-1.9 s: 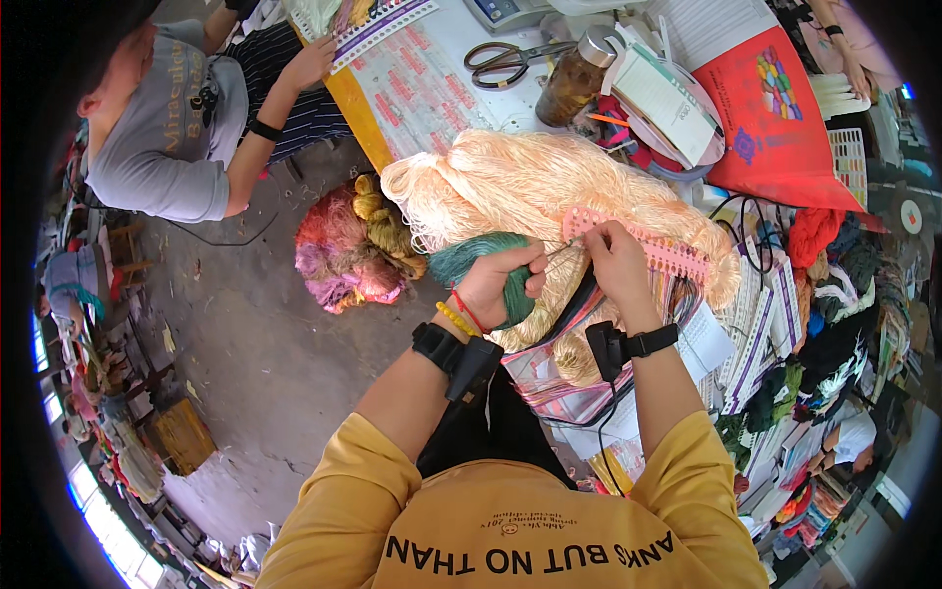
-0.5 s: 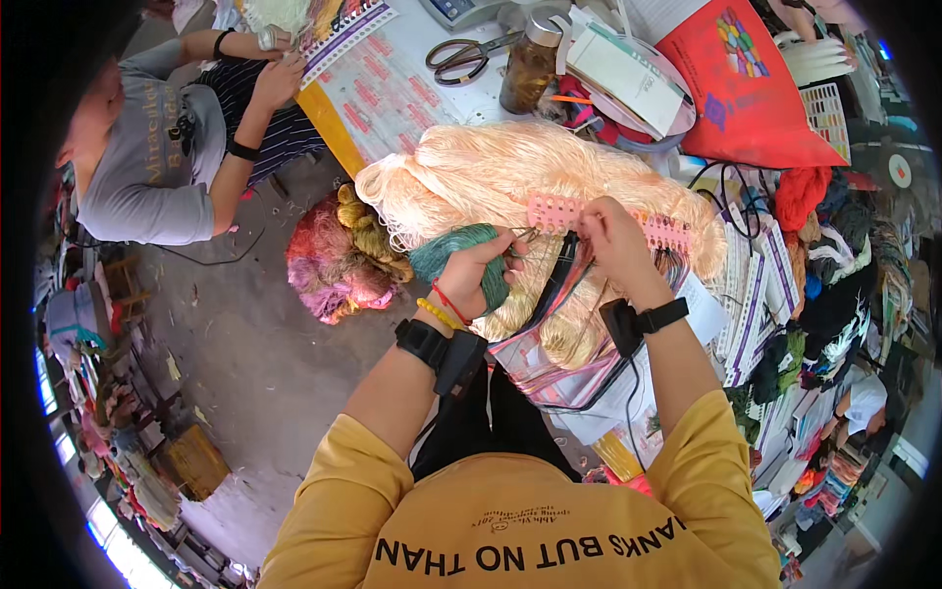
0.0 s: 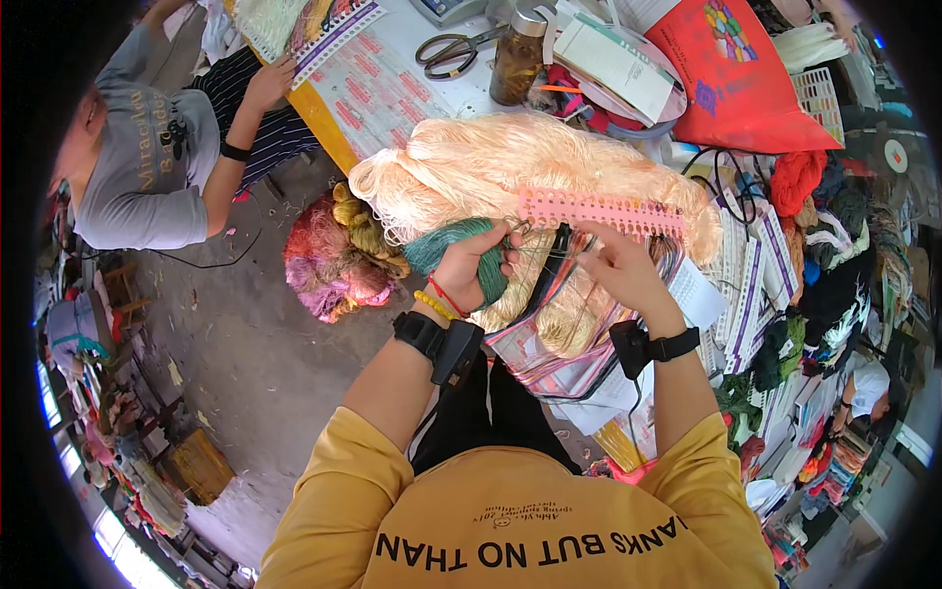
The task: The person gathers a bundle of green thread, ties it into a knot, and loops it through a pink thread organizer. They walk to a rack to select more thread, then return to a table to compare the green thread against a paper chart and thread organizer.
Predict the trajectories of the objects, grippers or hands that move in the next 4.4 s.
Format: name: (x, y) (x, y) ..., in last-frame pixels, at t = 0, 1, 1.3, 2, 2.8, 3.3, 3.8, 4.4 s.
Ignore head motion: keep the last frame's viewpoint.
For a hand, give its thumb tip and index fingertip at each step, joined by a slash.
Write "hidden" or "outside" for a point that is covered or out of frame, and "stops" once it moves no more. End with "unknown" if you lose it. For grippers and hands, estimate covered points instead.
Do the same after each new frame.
green thread bundle: (459, 243) (453, 244) (453, 244) (459, 261) (469, 258) (473, 256) (469, 260) (468, 267)
left hand: (499, 228)/(506, 229) (485, 227)/(494, 229) (484, 227)/(493, 232) (497, 257)/(504, 261) (528, 252)/(537, 262) (527, 251)/(541, 252) (519, 257)/(533, 267) (519, 264)/(533, 270)
right hand: (584, 260)/(584, 241) (661, 243)/(662, 244) (702, 228)/(703, 229) (621, 280)/(635, 250) (551, 260)/(557, 254) (563, 256)/(563, 263) (566, 254)/(573, 248) (537, 303)/(544, 303)

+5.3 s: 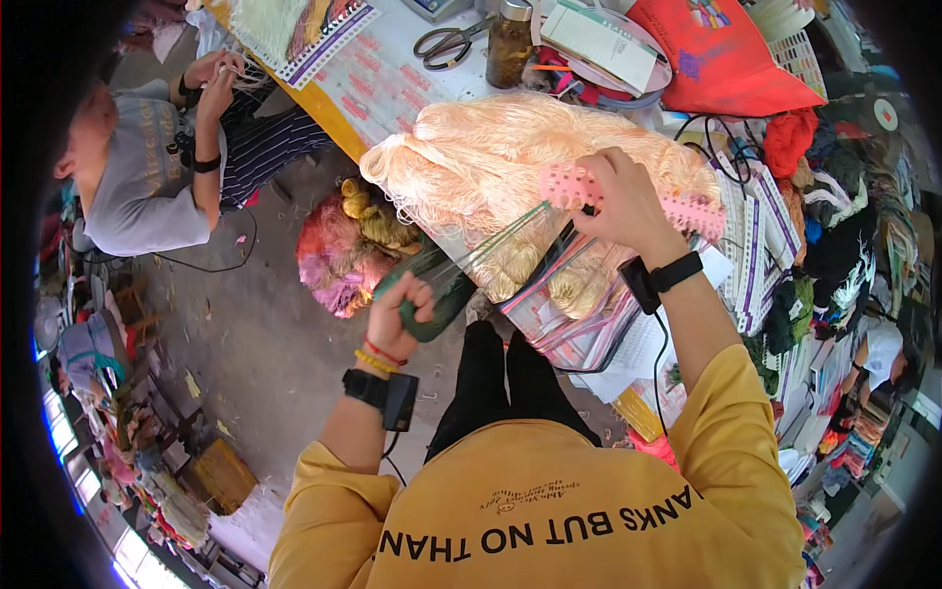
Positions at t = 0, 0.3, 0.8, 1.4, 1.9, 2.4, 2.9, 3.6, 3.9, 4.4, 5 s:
green thread bundle: (427, 287) (377, 303) (366, 323) (365, 427) (321, 499) (272, 549) (210, 529) (117, 428) (87, 367) (66, 288) (62, 220)
pink thread organizer: (633, 202) (680, 161) (615, 345) (526, 459) (435, 473) (261, 499) (178, 498) (98, 391) (74, 320) (64, 238) hidden
white paper chart: (648, 336) (648, 336) (648, 336) (640, 293) (647, 326) (441, 466) (179, 488) (97, 372) (76, 321) (68, 229) hidden
left hand: (409, 273)/(408, 296) (332, 305)/(335, 325) (432, 339)/(445, 297) (366, 447)/(372, 428) (310, 516)/(312, 501) (245, 545)/(246, 544) (197, 517)/(200, 518) (109, 417)/(112, 413) (82, 354)/(85, 351) (63, 278)/(66, 274) (61, 211)/(64, 209)
right hand: (583, 208)/(583, 165) (629, 157)/(642, 117) (534, 345)/(553, 300) (684, 227)/(675, 208) (671, 253)/(672, 245) (379, 419)/(382, 417) (148, 472)/(146, 467) (90, 379)/(92, 371) (67, 313)/(70, 306) (61, 228)/(64, 223) unknown

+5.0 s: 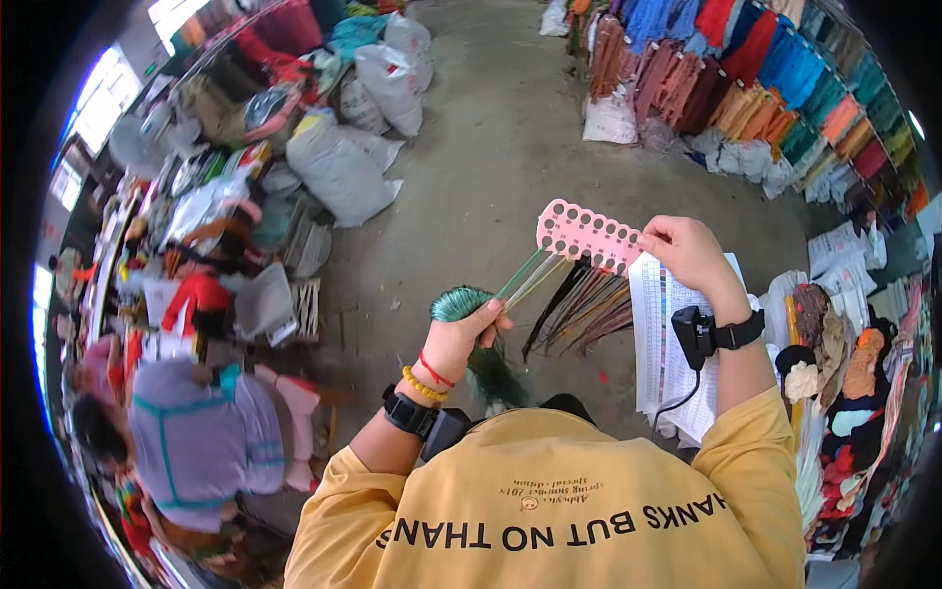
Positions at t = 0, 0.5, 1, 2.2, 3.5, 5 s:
green thread bundle: (467, 314) (420, 146) (388, 59) outside outside outside
pink thread organizer: (606, 240) (535, 82) (530, 22) outside outside hidden
white paper chart: (674, 346) (608, 164) (574, 89) (497, 18) outside (385, 3)
left hand: (496, 301)/(505, 312) (418, 128)/(427, 133) (360, 43)/(369, 40) outside outside outside
right hand: (644, 243)/(652, 244) (564, 87)/(570, 92) (548, 27)/(553, 30) outside outside outside

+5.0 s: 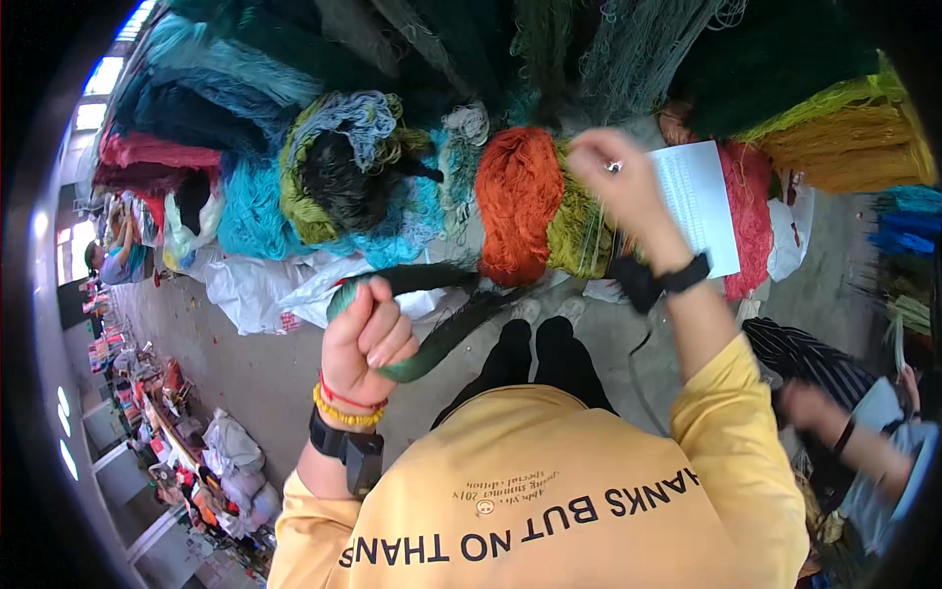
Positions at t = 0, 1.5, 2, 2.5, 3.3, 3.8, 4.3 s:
green thread bundle: (405, 317) (860, 378) (874, 296) (887, 371) (865, 542) (830, 582) (825, 545)
right hand: (581, 163)/(581, 148) (868, 410)/(859, 406) (742, 447)/(760, 433) (820, 537)/(832, 526) unknown

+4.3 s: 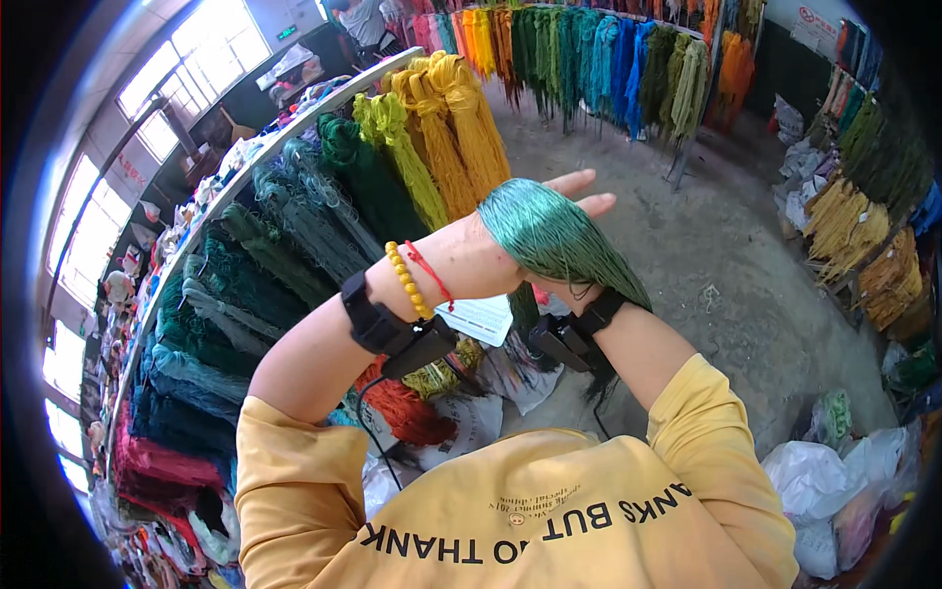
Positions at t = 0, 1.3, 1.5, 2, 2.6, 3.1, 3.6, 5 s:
green thread bundle: (548, 236) (504, 346) (509, 361) (524, 383) (503, 388) (525, 357) (503, 334) (456, 249)
left hand: (538, 245)/(602, 210) (520, 372)/(533, 368) (513, 388)/(536, 384) (540, 406)/(547, 403) (510, 406)/(516, 403) (502, 368)/(510, 353) (472, 313)/(484, 302) (418, 199)/(408, 211)
right hand: (505, 236)/(505, 228) (538, 346)/(507, 303) (544, 364)/(499, 332) (540, 380)/(534, 357) (529, 391)/(506, 366) (526, 368)/(544, 346) (515, 364)/(508, 337) (484, 257)/(481, 249)

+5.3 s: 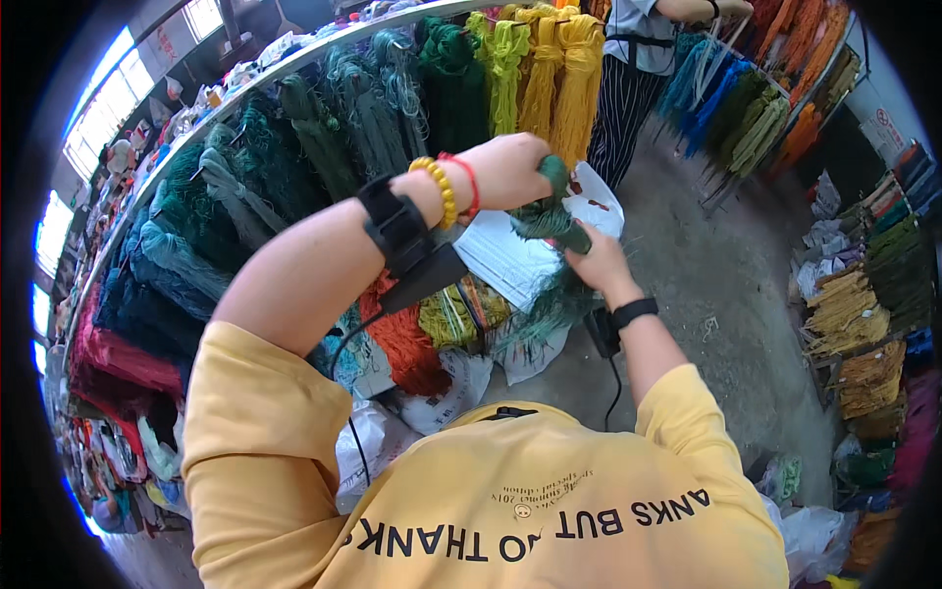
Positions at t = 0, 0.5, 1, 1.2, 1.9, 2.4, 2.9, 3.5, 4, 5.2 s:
green thread bundle: (552, 221) (572, 255) (565, 336) (566, 339) (600, 303) (621, 313) (629, 318) (680, 294) (762, 284) (721, 136)
pink thread organizer: (440, 258) (440, 258) (440, 258) (440, 258) (440, 258) (440, 258) hidden hidden hidden (656, 110)
white paper chart: (508, 258) (508, 258) (508, 258) (508, 258) (508, 258) (508, 258) (508, 253) (583, 186) (749, 161) (694, 102)
left hand: (547, 184)/(540, 172) (581, 241)/(577, 231) (570, 344)/(568, 319) (573, 341)/(569, 325) (601, 283)/(599, 280) (472, 274)/(454, 279) (450, 271)/(439, 263) (498, 232)/(487, 227) (658, 168)/(649, 163) (659, 139)/(651, 138)
right hand: (567, 246)/(570, 226) (535, 268)/(558, 224) (542, 336)/(548, 319) (548, 338)/(555, 312) (599, 332)/(615, 290) (634, 317)/(641, 297) (639, 329)/(646, 311) (704, 280)/(692, 285) (777, 275)/(767, 276) (719, 126)/(717, 130)

